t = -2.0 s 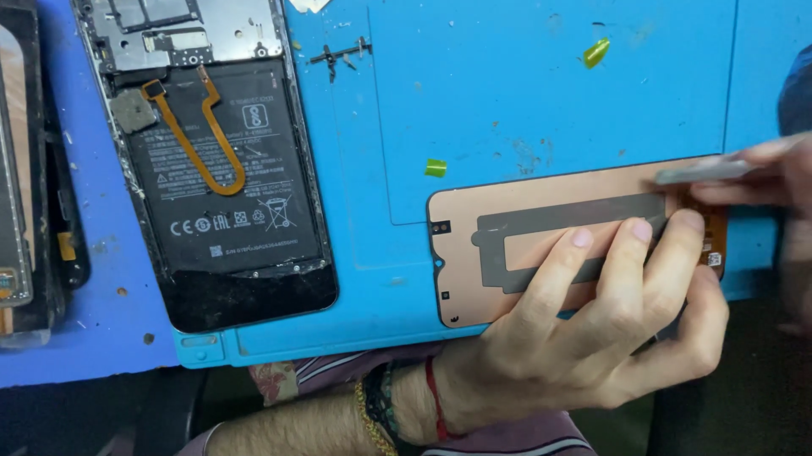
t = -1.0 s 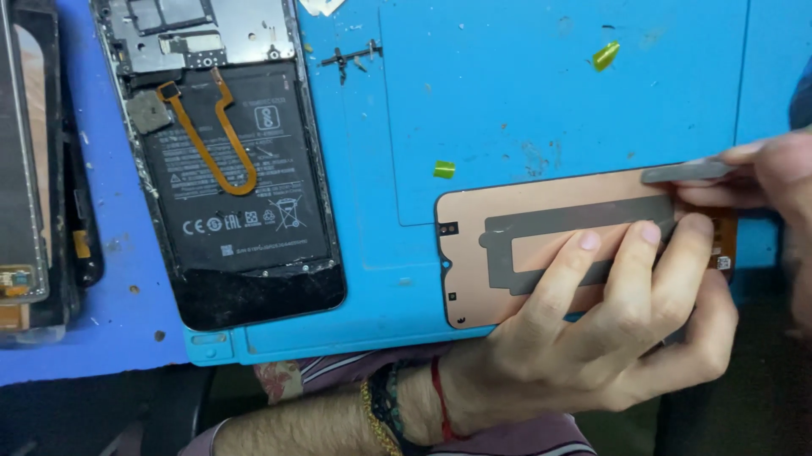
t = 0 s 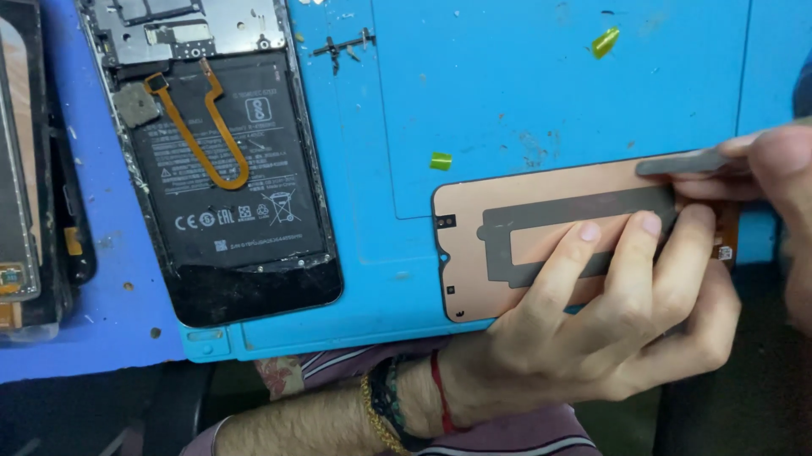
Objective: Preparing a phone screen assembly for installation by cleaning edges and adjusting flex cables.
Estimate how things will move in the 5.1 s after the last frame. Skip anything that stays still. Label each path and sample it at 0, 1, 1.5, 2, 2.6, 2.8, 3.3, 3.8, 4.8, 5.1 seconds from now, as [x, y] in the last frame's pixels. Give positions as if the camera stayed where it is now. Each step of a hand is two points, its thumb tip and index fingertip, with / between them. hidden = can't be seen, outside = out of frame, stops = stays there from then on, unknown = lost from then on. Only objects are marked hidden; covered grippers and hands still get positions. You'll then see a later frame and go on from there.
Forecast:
flat metal tweezers: [693, 162] [713, 141] [696, 170] [699, 172] [667, 163] [666, 164] [618, 180] [625, 177] [627, 181] [631, 170]
left hand: [706, 268]/[707, 264] [712, 268]/[713, 268] [598, 304]/[602, 282] [585, 302]/[600, 274] [590, 304]/[600, 271] [587, 312]/[603, 274] [577, 317]/[594, 271] [595, 309]/[590, 274] [585, 306]/[586, 272] [578, 309]/[584, 268]
right hand: [780, 175]/[734, 137] [801, 146]/[753, 153] [786, 144]/[735, 154] [776, 151]/[733, 163] [754, 134]/[702, 161] [749, 133]/[698, 157] [684, 148]/[704, 151] [704, 148]/[666, 169] [708, 153]/[665, 172] [707, 143]/[657, 163]

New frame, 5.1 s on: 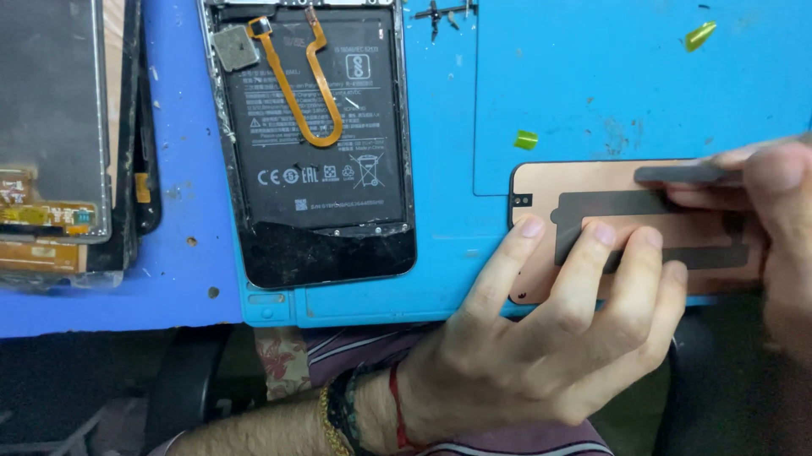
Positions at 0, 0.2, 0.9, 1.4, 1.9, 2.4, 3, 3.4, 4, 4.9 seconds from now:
flat metal tweezers: [688, 174] [693, 172] [695, 171] [656, 169] [668, 168] [658, 168] [648, 169] [671, 164] [649, 165] hidden
left hand: [666, 296]/[673, 258] [670, 291]/[677, 259] [670, 289]/[677, 261] [640, 289]/[653, 260] [650, 294]/[659, 265] [638, 285]/[657, 258] [655, 284]/[677, 261] [658, 295]/[687, 260] [663, 295]/[683, 259] [671, 286]/[681, 267]
right hand: [777, 150]/[713, 169] [783, 150]/[724, 164] [778, 173]/[730, 160] [738, 142]/[691, 167] [760, 145]/[700, 171] [742, 145]/[692, 169] [730, 141]/[699, 172] [753, 136]/[708, 171] [724, 136]/[730, 155] unknown

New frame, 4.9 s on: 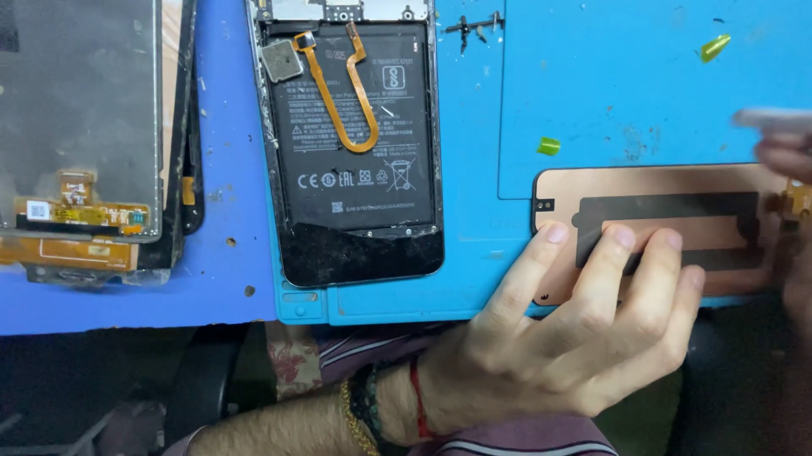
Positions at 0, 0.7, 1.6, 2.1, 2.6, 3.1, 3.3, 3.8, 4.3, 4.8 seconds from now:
flat metal tweezers: hidden [687, 177] [676, 170] [640, 185] [648, 191] [662, 167] [645, 185] [647, 193] [634, 187] [630, 193]
left hand: [682, 285]/[692, 267] [689, 295]/[695, 269] [669, 295]/[685, 267] [650, 294]/[666, 273] [636, 383]/[665, 335] [648, 349]/[664, 300] [640, 317]/[661, 288] [631, 319]/[656, 286] [645, 312]/[662, 287] [645, 311]/[666, 287]

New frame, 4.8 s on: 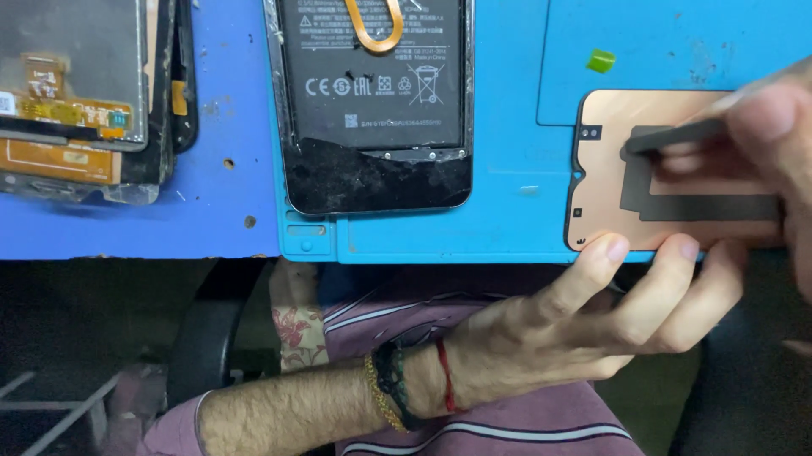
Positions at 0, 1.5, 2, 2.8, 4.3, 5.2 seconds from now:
flat metal tweezers: [683, 134] [700, 156] [675, 144] [677, 145] [677, 157] [702, 133]
right hand: [745, 94]/[681, 138] [754, 127]/[683, 168] [749, 121]/[680, 160] [750, 120]/[683, 161] [760, 115]/[697, 153] [759, 115]/[687, 151]

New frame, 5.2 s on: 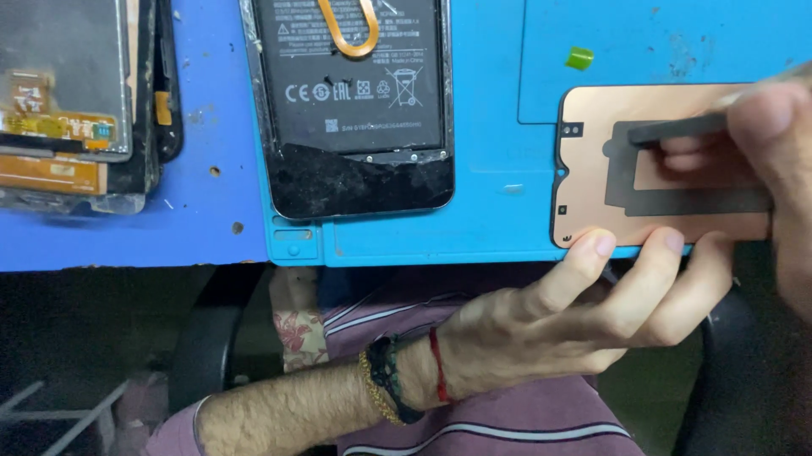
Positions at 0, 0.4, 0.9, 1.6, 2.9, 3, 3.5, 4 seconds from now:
flat metal tweezers: [685, 127] [668, 171] [670, 167] [666, 174] [680, 165] [665, 185] [672, 174] [675, 167]
left hand: [686, 267]/[706, 228] [684, 270]/[713, 232] [686, 266]/[714, 231] [678, 290]/[716, 233] [676, 265]/[703, 229] [682, 271]/[706, 230] [682, 266]/[701, 229] [671, 275]/[703, 229]
right hand: [740, 107]/[673, 145] [743, 120]/[685, 159] [740, 118]/[685, 158] [731, 128]/[685, 172] [741, 126]/[713, 147] [724, 155]/[745, 146] [719, 131]/[698, 157] [718, 130]/[708, 160]

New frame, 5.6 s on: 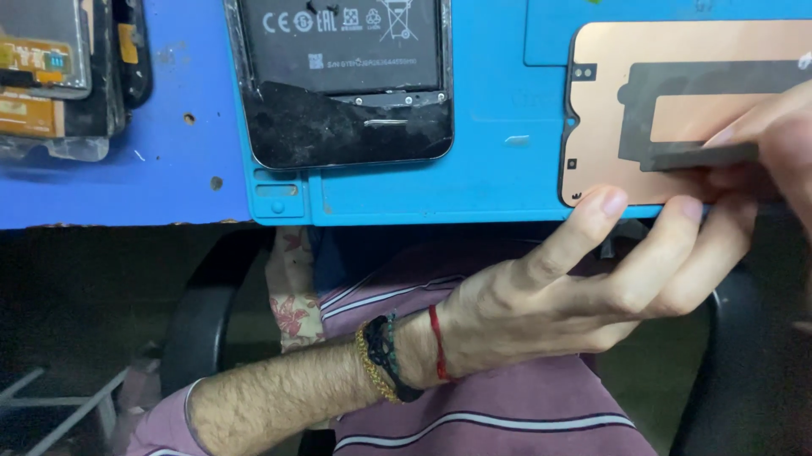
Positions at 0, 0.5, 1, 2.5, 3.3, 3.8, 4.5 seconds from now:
flat metal tweezers: [708, 156] [701, 160] [709, 171] [711, 157] [710, 158] [698, 147] [696, 134]
left hand: [688, 256]/[731, 195] [687, 256]/[727, 195] [688, 257]/[728, 205] [686, 270]/[743, 205] [685, 269]/[738, 202] [690, 273]/[753, 211] [685, 272]/[752, 211]
right hand: [756, 143]/[740, 129] [615, 148]/[607, 133] [774, 126]/[720, 165] [780, 126]/[707, 154] [771, 126]/[714, 148] [767, 109]/[692, 146] [750, 110]/[719, 137]

